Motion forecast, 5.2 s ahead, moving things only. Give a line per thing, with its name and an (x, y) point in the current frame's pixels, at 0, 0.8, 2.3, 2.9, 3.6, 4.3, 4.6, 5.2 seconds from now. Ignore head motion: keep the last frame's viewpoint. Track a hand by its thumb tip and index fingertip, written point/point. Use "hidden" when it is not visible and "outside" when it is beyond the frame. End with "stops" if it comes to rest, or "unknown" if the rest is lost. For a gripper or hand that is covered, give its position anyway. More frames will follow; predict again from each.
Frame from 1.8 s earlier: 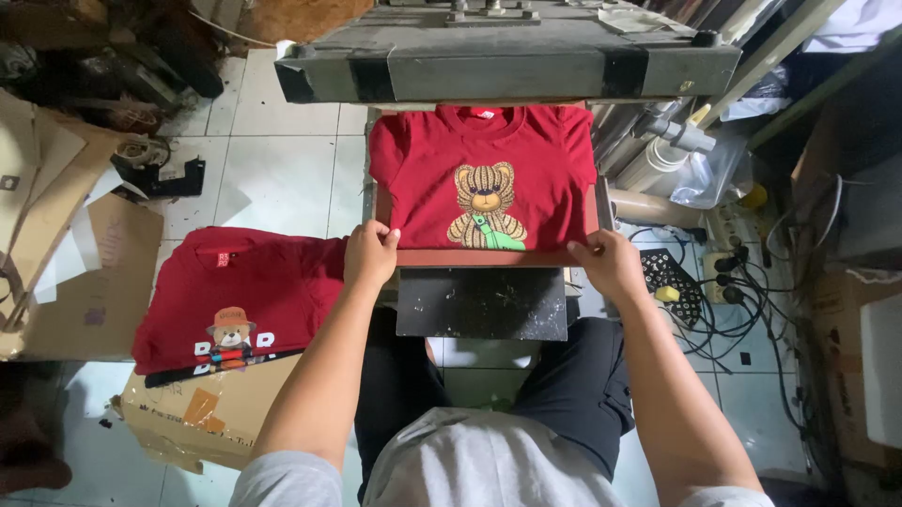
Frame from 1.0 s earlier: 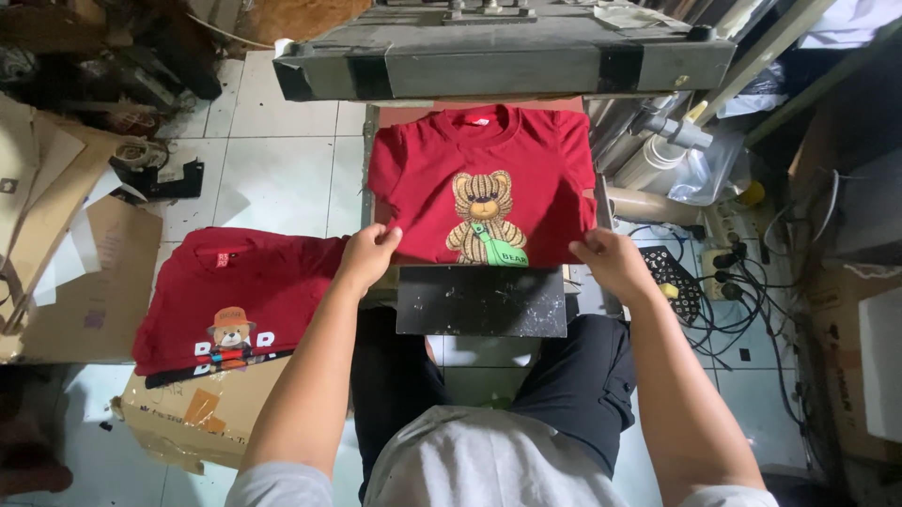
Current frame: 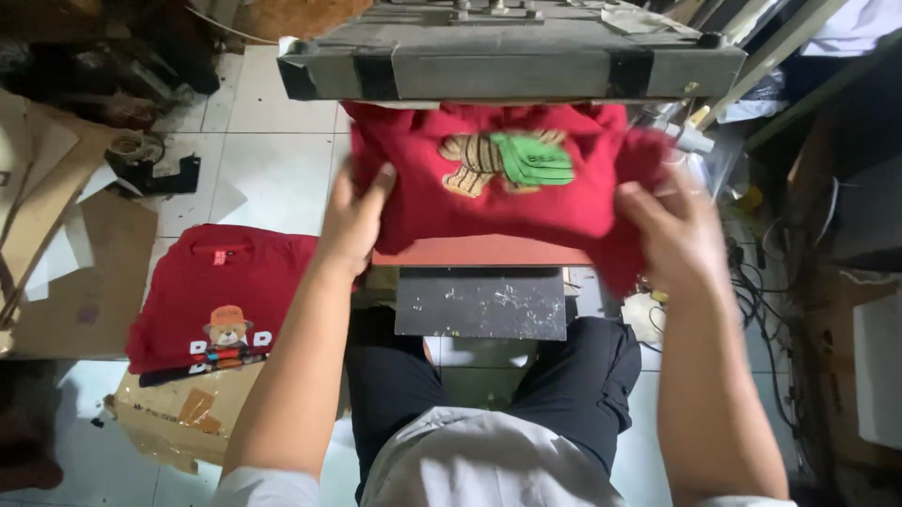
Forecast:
red T-shirt with striped bear and green bag print: (496, 176) (485, 206) (503, 254) (489, 180) (488, 196) (489, 214) (487, 238) (487, 238)
sliding heat press platen with salmon-red pad: (482, 246) (482, 246) (482, 246) (482, 246) (482, 246) (484, 215) (484, 224) (480, 213)
left hand: (409, 157)/(383, 142) (391, 253)/(383, 255) (346, 201)/(336, 235) (410, 213)/(397, 212) (396, 243)/(380, 242) (393, 277)/(376, 280) (389, 310)/(370, 314) (391, 293)/(381, 294)
right hand: (614, 187)/(631, 159) (585, 264)/(586, 259) (659, 214)/(678, 185) (568, 219)/(578, 206) (579, 252)/(592, 243) (584, 281)/(594, 287) (581, 317)/(592, 320) (592, 303)/(597, 304)

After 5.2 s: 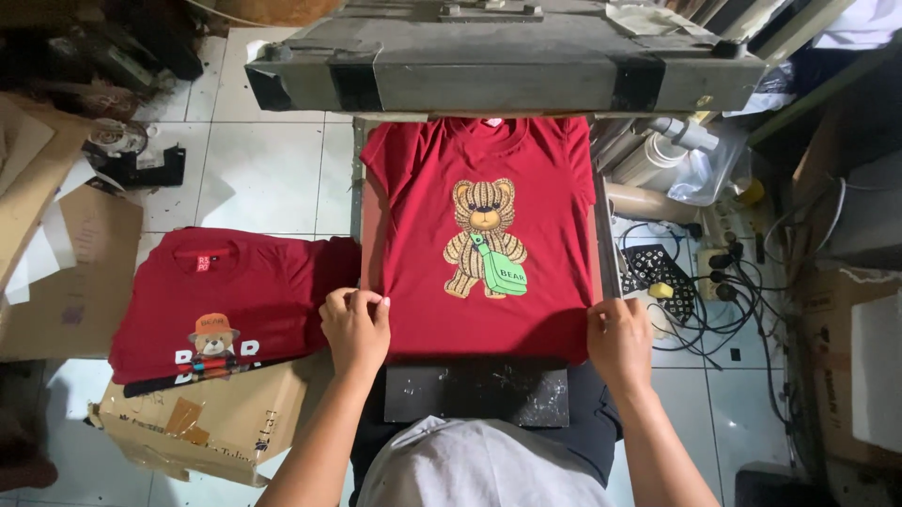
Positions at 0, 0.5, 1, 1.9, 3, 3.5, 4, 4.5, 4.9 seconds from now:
red T-shirt with striped bear and green bag print: (483, 246) (483, 252) (514, 299) (482, 226) (481, 238) (483, 241) (483, 235) (481, 191) (480, 178)
sliding heat press platen with salmon-red pad: (479, 242) (479, 242) (479, 242) (479, 242) (479, 242) (479, 243) (478, 222) (478, 186) (479, 180)
left hand: (384, 303)/(373, 304) (395, 275)/(382, 280) (265, 279)/(273, 274) (395, 269)/(386, 271) (407, 300)/(394, 277) (401, 351)/(387, 317) (395, 353)/(385, 315) (401, 289)/(389, 250) (415, 283)/(397, 231)
right hand: (592, 314)/(597, 314) (572, 283)/(586, 278) (747, 287)/(765, 251) (576, 275)/(582, 263) (547, 306)/(566, 282) (560, 358)/(582, 313) (566, 355)/(582, 312) (561, 287)/(577, 245) (541, 286)/(563, 229)

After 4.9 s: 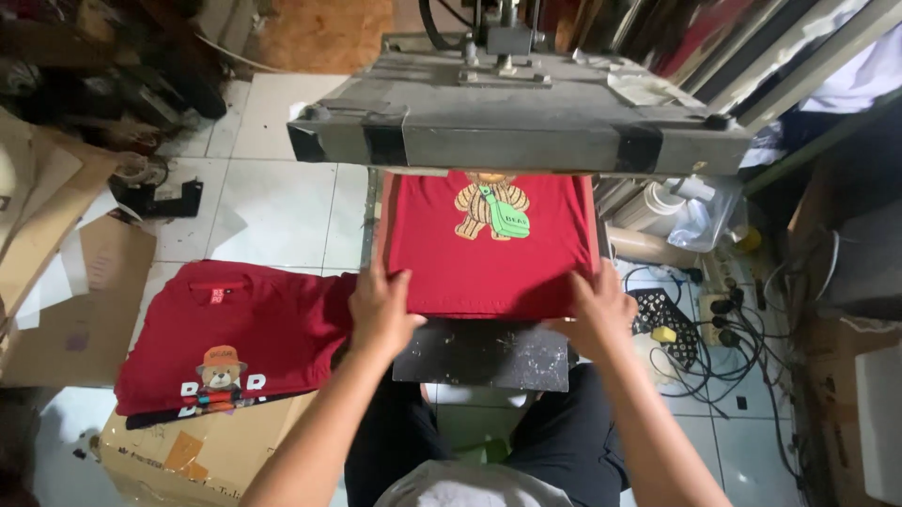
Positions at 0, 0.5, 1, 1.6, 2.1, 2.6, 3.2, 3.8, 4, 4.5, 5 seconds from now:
gray heat press top with navy cloth-wrapped handle: (510, 99) (510, 99) (510, 99) (510, 99) (538, 58) (532, 60) (497, 185) (495, 212) (495, 211) (496, 208) (496, 203)
left hand: (424, 322)/(409, 272) (410, 334)/(397, 297) (457, 333)/(449, 298) (544, 118)/(536, 91) unknown
right hand: (547, 330)/(568, 274) (570, 322)/(586, 298) (520, 327)/(529, 297) (592, 82)/(583, 34) unknown

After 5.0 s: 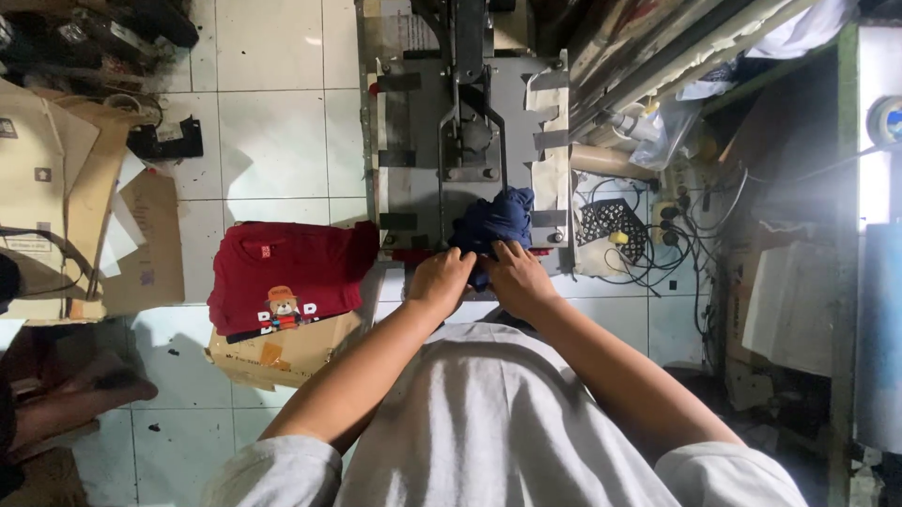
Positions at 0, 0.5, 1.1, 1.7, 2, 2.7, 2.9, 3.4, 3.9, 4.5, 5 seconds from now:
red T-shirt with striped bear and green bag print: (480, 305) (480, 305) (480, 305) (480, 305) (480, 305) (480, 305) (480, 305) (480, 305) (480, 305) (480, 305) (445, 373)
sliding heat press platen with salmon-red pad: (472, 263) (472, 263) (472, 263) (472, 263) (472, 263) (472, 263) (472, 263) (472, 263) (472, 263) (465, 210) (467, 234)
gray heat press top with navy cloth-wrapped handle: (472, 169) (473, 167) (473, 165) (478, 147) (478, 149) (489, 126) (489, 127) (482, 113) stops
left hand: (468, 286)/(466, 267) (464, 285)/(462, 267) (458, 276)/(460, 271) (485, 240)/(471, 196) (487, 57)/(463, 5) outside outside (418, 201)/(422, 186) (438, 246)/(432, 219) (407, 229)/(383, 223) (405, 287)/(377, 282)
right hand: (491, 277)/(490, 269) (493, 288)/(487, 262) (492, 290)/(487, 259) (525, 236)/(527, 189) (573, 54)/outside outside outside (602, 167)/(612, 154) (500, 239)/(508, 210) (542, 222)/(553, 231) (542, 277)/(555, 288)

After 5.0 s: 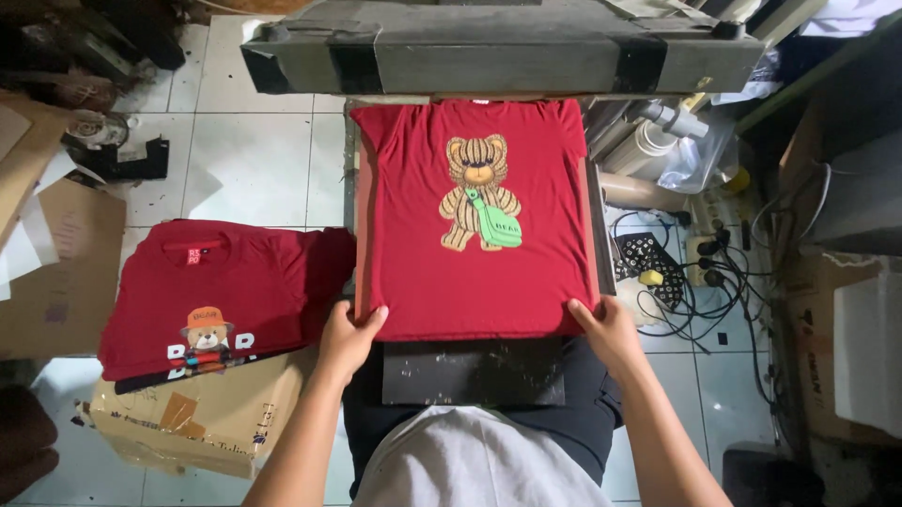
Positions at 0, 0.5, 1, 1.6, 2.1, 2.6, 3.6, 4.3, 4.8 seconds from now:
red T-shirt with striped bear and green bag print: (478, 218) (475, 181) (495, 183) (505, 254) (511, 274) (476, 250) outside (170, 427) (216, 405)
left hand: (388, 308)/(352, 306) (393, 233)/(372, 222) (376, 184)/(377, 192) (382, 263)/(380, 259) (350, 209)/(334, 232) (381, 286)/(389, 261) outside (56, 392)/(29, 387) (187, 357)/(176, 339)
right hand: (573, 303)/(590, 321) (571, 236)/(588, 233) (595, 180)/(593, 186) (586, 254)/(590, 253) (642, 214)/(659, 196) (584, 291)/(582, 263) (382, 314)/(375, 304) (293, 357)/(293, 337) (298, 335)/(295, 322)

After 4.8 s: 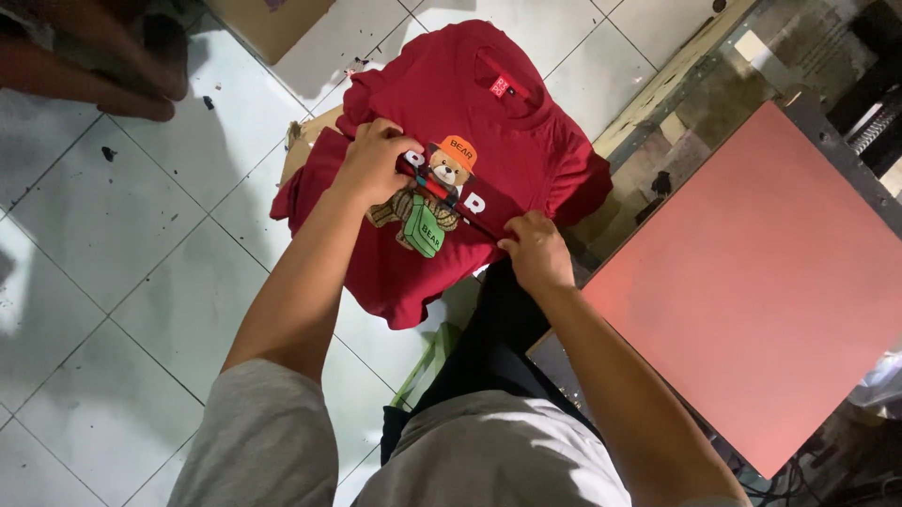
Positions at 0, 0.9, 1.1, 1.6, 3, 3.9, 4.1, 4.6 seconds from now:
red T-shirt with orange-hatted bear print: (462, 141) (460, 146) (507, 140) outside (756, 327) (760, 328) (758, 327) (727, 369)
left hand: (411, 179)/(416, 157) (382, 84)/(386, 73) (391, 24)/(372, 20) (845, 236)/(870, 247) (652, 300)/(664, 300) (653, 301)/(664, 300) (652, 298)/(667, 297) (618, 337)/(626, 339)
right hand: (501, 243)/(509, 229) (533, 214)/(533, 196) (640, 243)/(650, 220) outside (783, 436)/(797, 424) (794, 444)/(804, 431) (793, 442)/(803, 429) (766, 481)/(769, 478)

